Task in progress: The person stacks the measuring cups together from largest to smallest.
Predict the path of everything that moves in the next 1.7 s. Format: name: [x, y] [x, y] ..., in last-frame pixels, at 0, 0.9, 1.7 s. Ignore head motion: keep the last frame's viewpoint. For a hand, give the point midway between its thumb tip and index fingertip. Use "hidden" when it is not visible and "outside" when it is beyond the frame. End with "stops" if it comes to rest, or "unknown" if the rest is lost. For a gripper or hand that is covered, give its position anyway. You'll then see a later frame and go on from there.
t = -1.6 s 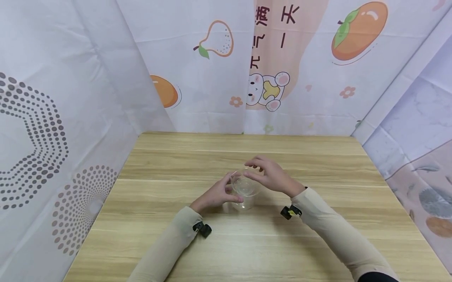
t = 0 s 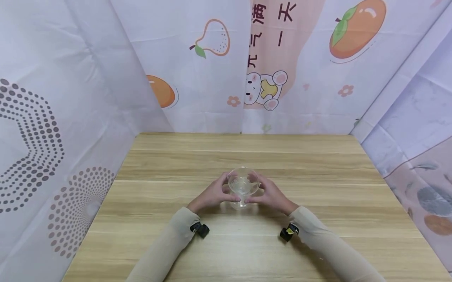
stack of clear plastic measuring cups: [242, 186] [242, 176] [243, 169]
left hand: [236, 185] [237, 177] [238, 168]
right hand: [245, 187] [244, 177] [246, 168]

